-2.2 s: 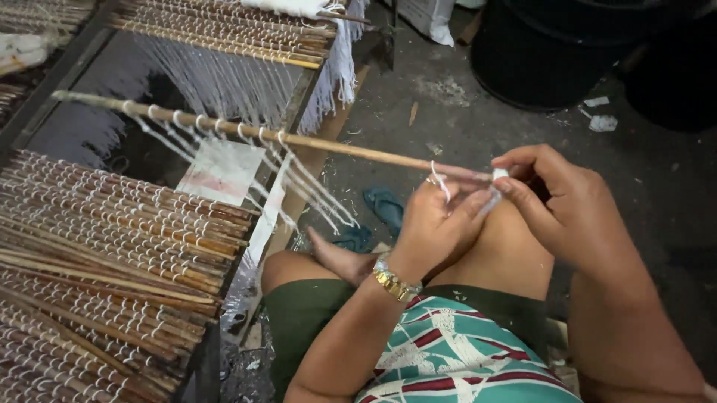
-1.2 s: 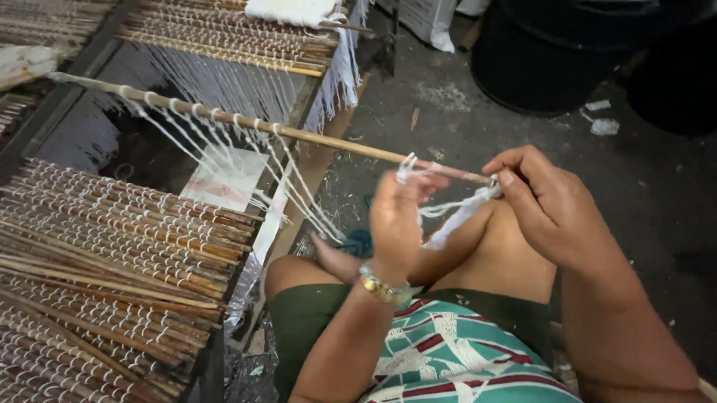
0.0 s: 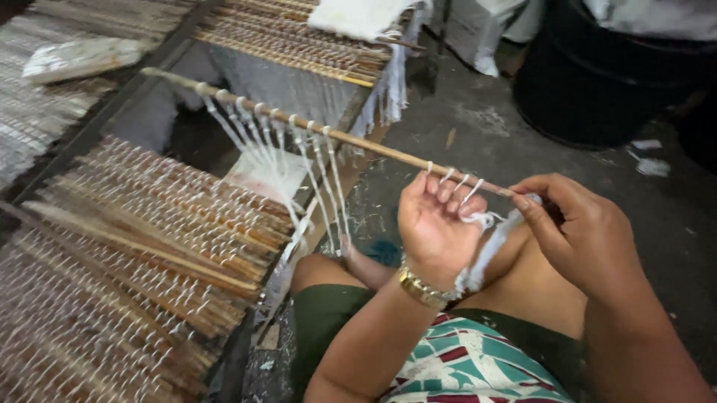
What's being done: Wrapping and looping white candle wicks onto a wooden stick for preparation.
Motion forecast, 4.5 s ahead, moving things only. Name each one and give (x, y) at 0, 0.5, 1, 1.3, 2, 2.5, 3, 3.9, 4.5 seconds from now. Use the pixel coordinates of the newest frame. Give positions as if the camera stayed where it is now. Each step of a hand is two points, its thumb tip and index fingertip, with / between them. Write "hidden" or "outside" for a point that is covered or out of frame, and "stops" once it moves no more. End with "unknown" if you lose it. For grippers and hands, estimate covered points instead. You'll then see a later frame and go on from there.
wooden stick with looped wicks: (330, 132) (384, 134) (448, 56) (374, 123) (352, 121) (341, 125) (320, 104) (315, 108) (326, 132)
left hand: (427, 174)/(432, 199) (379, 150)/(388, 158) (413, 232)/(413, 236) (526, 181)/(541, 168) (488, 186)/(497, 185) (517, 208)/(518, 203) (527, 214)/(529, 214) (522, 216)/(523, 210) (453, 179)/(466, 177)
right hand: (521, 201)/(515, 194) (568, 178)/(566, 173) (621, 102)/(621, 103) (584, 201)/(572, 187) (575, 201)/(566, 184) (546, 206)/(544, 186) (559, 197)/(541, 181) (566, 196)/(539, 179) (548, 198)/(540, 183)

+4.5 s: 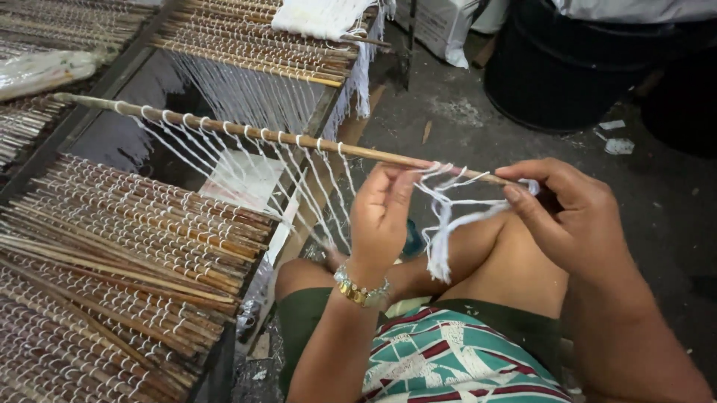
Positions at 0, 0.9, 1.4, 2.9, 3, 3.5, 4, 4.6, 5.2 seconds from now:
wooden stick with looped wicks: (286, 138) (294, 139) (363, 51) (293, 127) (286, 122) (246, 115) (250, 117) (247, 128) (230, 158)
left hand: (416, 176)/(430, 173) (356, 170)/(365, 177) (359, 194)/(379, 217) (490, 184)/(493, 176) (480, 180)/(494, 185) (427, 173)/(443, 175) (434, 177)/(448, 178) (443, 185)/(463, 187) (408, 175)/(425, 172)
right hand: (510, 188)/(502, 173) (499, 189)/(488, 181) (570, 97)/(560, 95) (512, 146)/(483, 142) (500, 162)/(483, 145) (468, 187)/(467, 161) (477, 178)/(473, 156) (487, 183)/(483, 164) (503, 200)/(493, 186)

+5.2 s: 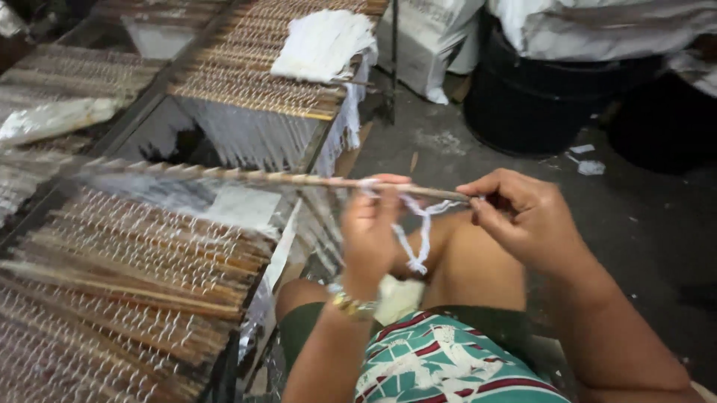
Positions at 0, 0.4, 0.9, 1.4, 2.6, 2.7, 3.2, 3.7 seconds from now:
wooden stick with looped wicks: (241, 176) (163, 181) (209, 175) (214, 173) (203, 158) (199, 162) (201, 161) (208, 161)
left hand: (393, 185)/(407, 183) (252, 178)/(271, 174) (362, 185)/(372, 181) (433, 199)/(435, 200) (395, 192)/(393, 189) (391, 192)/(393, 190) (405, 196)/(396, 201) (362, 185)/(375, 195)
right hand: (475, 203)/(465, 192) (498, 266)/(491, 268) (489, 168)/(468, 162) (440, 174)/(432, 161) (448, 178)/(432, 162) (447, 179)/(431, 165) (450, 175)/(431, 164) (446, 180)/(424, 166)

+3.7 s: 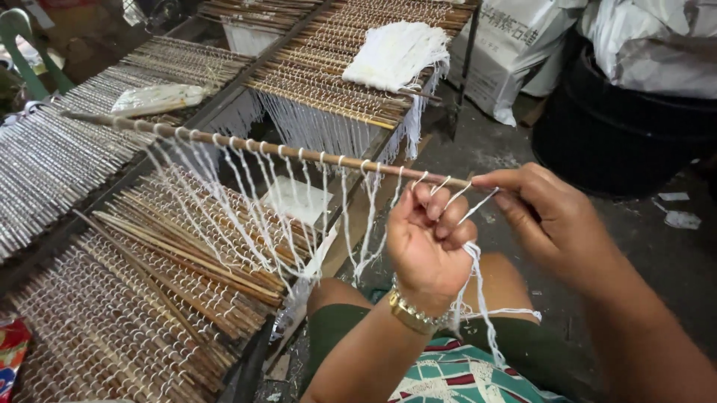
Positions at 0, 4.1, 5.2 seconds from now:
wooden stick with looped wicks: (274, 149) (440, 109) (413, 54)
left hand: (411, 193)/(423, 204) (434, 145)/(443, 99) (458, 257)/(444, 237)
right hand: (499, 200)/(478, 183) (648, 114)/(629, 105) (626, 56)/(613, 52)

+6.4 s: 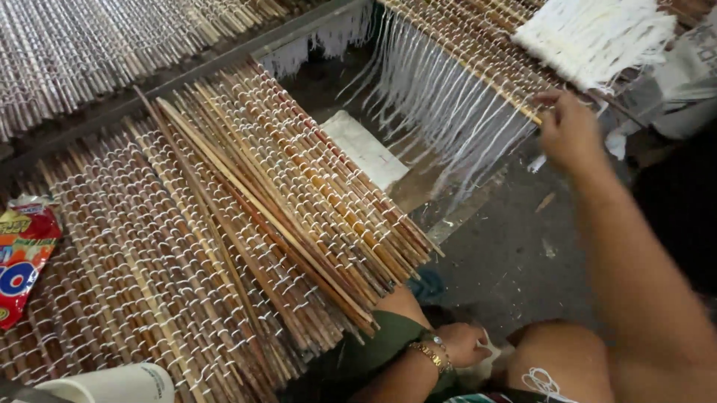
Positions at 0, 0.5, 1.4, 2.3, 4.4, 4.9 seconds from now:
wooden stick with looped wicks: (459, 56) (469, 72) hidden (511, 90) stops
stick with thick bundle of white wicks: (594, 39) (594, 39) (594, 39) (594, 39) outside outside
loose white wick strand: (546, 386) (546, 386) (546, 386) (574, 392) hidden (495, 237)
left hand: (491, 351)/(485, 345) (493, 357)/(487, 350) (489, 376)/(483, 375) (488, 349)/(487, 350) (492, 316)/(489, 316) (503, 246)/(512, 241)
right hand: (551, 111)/(537, 104) (524, 133)/(523, 131) outside/(630, 401) (634, 401)/(638, 394) outside outside

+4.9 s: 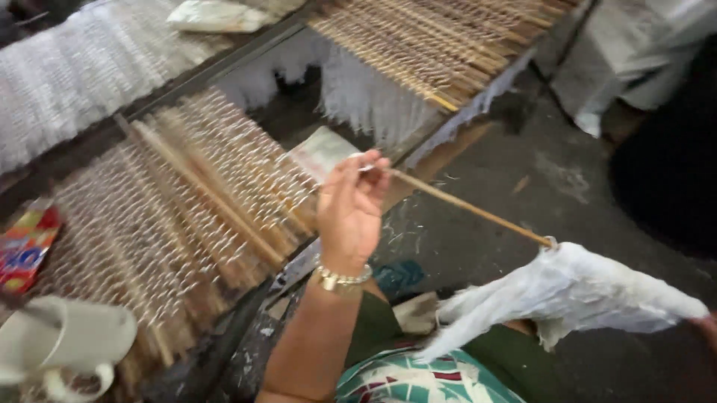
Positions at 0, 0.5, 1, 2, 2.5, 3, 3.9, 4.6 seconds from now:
stick with thick bundle of white wicks: (583, 285) (571, 282) (524, 280) (526, 279) hidden hidden (474, 30) (474, 30)
loose white wick strand: (367, 170) (367, 208) hidden hidden hidden hidden hidden hidden
small bunch of white wicks: hidden hidden (469, 252) (350, 229) (340, 256) (411, 316) (406, 316) (414, 270)
bare wooden stick: hidden hidden hidden hidden hidden hidden (220, 200) (493, 294)
left hand: (352, 165)/(359, 161) (338, 175)/(338, 168) (498, 268)/(495, 233) (334, 195)/(307, 180) (300, 239)/(314, 252) (444, 294)/(448, 286) (453, 284)/(456, 279) (427, 240)/(425, 226)
right hand: (676, 308)/(684, 312) (676, 309)/(688, 311) (629, 306)/(662, 299) (631, 296)/(634, 298) unknown

